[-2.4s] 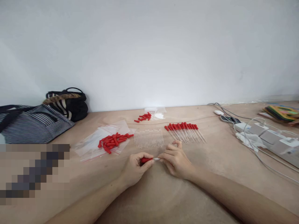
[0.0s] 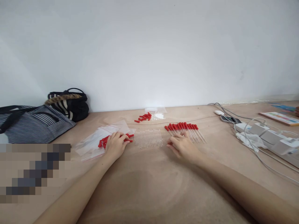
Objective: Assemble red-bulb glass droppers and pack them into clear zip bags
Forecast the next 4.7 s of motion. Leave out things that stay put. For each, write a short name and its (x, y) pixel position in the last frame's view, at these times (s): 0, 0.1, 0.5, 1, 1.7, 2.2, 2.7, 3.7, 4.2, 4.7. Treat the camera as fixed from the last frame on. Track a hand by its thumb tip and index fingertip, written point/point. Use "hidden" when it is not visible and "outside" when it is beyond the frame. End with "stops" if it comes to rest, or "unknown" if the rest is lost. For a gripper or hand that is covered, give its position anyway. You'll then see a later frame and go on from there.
red rubber bulb: (127, 139) (127, 139) (150, 158) (148, 155) stops
clear glass dropper tube: (169, 143) (168, 144) (166, 152) (162, 156) stops
left hand: (129, 140)/(128, 141) (128, 140)/(128, 140) (153, 160)/(156, 159) (151, 156)/(152, 157) (150, 158)/(150, 156) (151, 159)/(153, 159) (153, 158)/(154, 158) (151, 157)/(150, 151) (155, 160)/(153, 155) (155, 160)/(153, 154)
right hand: (169, 144)/(170, 146) (169, 146)/(167, 147) (170, 152)/(167, 154) (164, 157)/(162, 160) (165, 159)/(163, 163) (167, 155)/(162, 158) (165, 156)/(160, 157) (163, 159)/(158, 159) (165, 157)/(162, 159) (165, 157)/(160, 159)

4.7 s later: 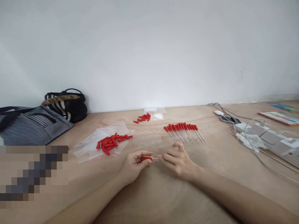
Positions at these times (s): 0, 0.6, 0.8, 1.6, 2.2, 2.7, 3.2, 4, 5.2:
red rubber bulb: (146, 159) (147, 158) (147, 158) (146, 155) (183, 130) hidden hidden hidden hidden
red rubber bulb: (130, 136) (130, 136) (130, 136) (130, 136) (130, 136) (130, 136) (129, 134) (145, 160) (145, 161)
clear glass dropper tube: hidden hidden hidden hidden hidden hidden (160, 137) (160, 157) (157, 161)
left hand: (154, 161)/(152, 156) (152, 160)/(153, 157) (153, 160)/(153, 158) (153, 159)/(151, 154) (127, 144)/(126, 141) (122, 140)/(122, 137) (131, 135)/(131, 135) (150, 161)/(151, 160) (151, 163)/(151, 158)
right hand: (164, 159)/(160, 161) (165, 155)/(160, 157) (163, 156)/(159, 159) (159, 160)/(158, 163) (180, 131)/(184, 137) (160, 136)/(163, 135) (160, 135)/(162, 136) (164, 159)/(161, 161) (164, 162)/(158, 162)

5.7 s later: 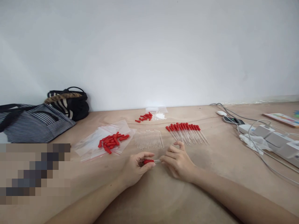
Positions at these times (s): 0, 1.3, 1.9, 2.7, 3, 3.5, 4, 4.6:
red rubber bulb: (149, 162) (167, 129) hidden hidden hidden hidden hidden hidden
red rubber bulb: hidden hidden hidden (139, 145) (151, 156) (150, 155) (149, 156) (150, 161)
clear glass dropper tube: hidden hidden hidden (170, 130) (168, 155) (162, 157) (161, 159) (162, 160)
left hand: (154, 166)/(154, 157) (128, 144)/(124, 139) (123, 138)/(122, 137) (137, 145)/(139, 146) (151, 157)/(155, 157) (152, 157)/(154, 157) (155, 159)/(154, 155) (158, 163)/(156, 160)
right hand: (165, 160)/(161, 162) (170, 133)/(171, 132) (162, 135)/(164, 136) (169, 131)/(170, 134) (172, 154)/(172, 157) (165, 158)/(164, 161) (165, 161)/(162, 162) (167, 159)/(161, 161)

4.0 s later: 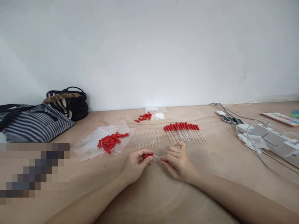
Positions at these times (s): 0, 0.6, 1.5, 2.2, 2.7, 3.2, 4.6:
red rubber bulb: (148, 156) (149, 161) (179, 136) (167, 132) hidden hidden hidden
red rubber bulb: hidden hidden hidden hidden hidden (127, 139) (146, 154)
clear glass dropper tube: hidden hidden hidden hidden hidden (157, 137) (158, 157)
left hand: (154, 158)/(153, 155) (157, 163)/(155, 160) (144, 152)/(141, 143) (121, 141)/(120, 139) (117, 141)/(120, 141) (130, 142)/(130, 137) (150, 157)/(149, 155)
right hand: (164, 160)/(161, 161) (166, 159)/(160, 160) (173, 136)/(175, 142) (166, 134)/(168, 136) (158, 137)/(159, 136) (158, 134)/(161, 137) (162, 161)/(159, 162)

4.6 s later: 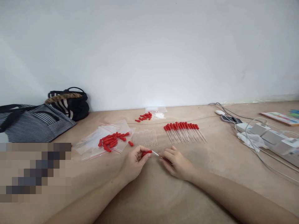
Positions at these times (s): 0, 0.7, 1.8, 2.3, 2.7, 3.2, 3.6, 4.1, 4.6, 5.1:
red rubber bulb: (147, 153) (147, 156) (180, 131) (176, 126) hidden hidden hidden hidden hidden hidden
red rubber bulb: (131, 144) (131, 144) (131, 144) (131, 144) (131, 144) (133, 144) (147, 158) (148, 154) stops
clear glass dropper tube: hidden hidden hidden hidden hidden hidden (165, 132) (162, 153) (159, 155) (159, 157)
left hand: (150, 155)/(149, 153) (153, 159)/(150, 157) (135, 146)/(134, 143) (124, 142)/(124, 141) (125, 143)/(129, 140) (133, 145)/(136, 144) (146, 160)/(149, 161) (149, 156)/(150, 156) (151, 155)/(149, 154) (153, 156)/(149, 155)
right hand: (162, 160)/(159, 160) (168, 158)/(161, 159) (178, 132)/(177, 136) (176, 129)/(177, 133) (154, 136)/(155, 136) (154, 134)/(156, 135) (166, 136)/(166, 138) (165, 155)/(162, 156) (163, 158)/(159, 159) (164, 159)/(160, 162)

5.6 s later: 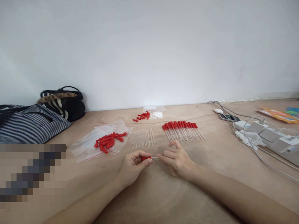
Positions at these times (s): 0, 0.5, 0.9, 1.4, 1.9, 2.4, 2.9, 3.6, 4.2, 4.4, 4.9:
red rubber bulb: (146, 158) (146, 157) (146, 157) (147, 156) (161, 127) stops
clear glass dropper tube: (158, 157) (158, 156) (158, 155) (159, 155) hidden hidden hidden (166, 136) stops
red rubber bulb: hidden hidden hidden hidden hidden hidden (124, 134) (144, 159) (143, 156) (144, 155) (142, 152)
clear glass dropper tube: hidden hidden hidden hidden hidden hidden (153, 135) (161, 148) (160, 156) (160, 152) (157, 153)
left hand: (153, 161)/(150, 159) (154, 164)/(151, 152) (154, 159)/(150, 156) (154, 159)/(152, 156) (130, 144)/(129, 141) (121, 142)/(121, 141) (126, 134)/(125, 133) (145, 160)/(145, 161) (145, 158)/(146, 158) (146, 157)/(147, 157) (146, 156)/(146, 153)
right hand: (166, 159)/(159, 160) (164, 155)/(158, 157) (163, 154)/(157, 157) (161, 156)/(158, 157) (163, 130)/(165, 132) (164, 130)/(166, 132) (154, 134)/(157, 134) (169, 147)/(170, 150) (165, 154)/(167, 155) (165, 151)/(166, 154) (162, 154)/(159, 156)

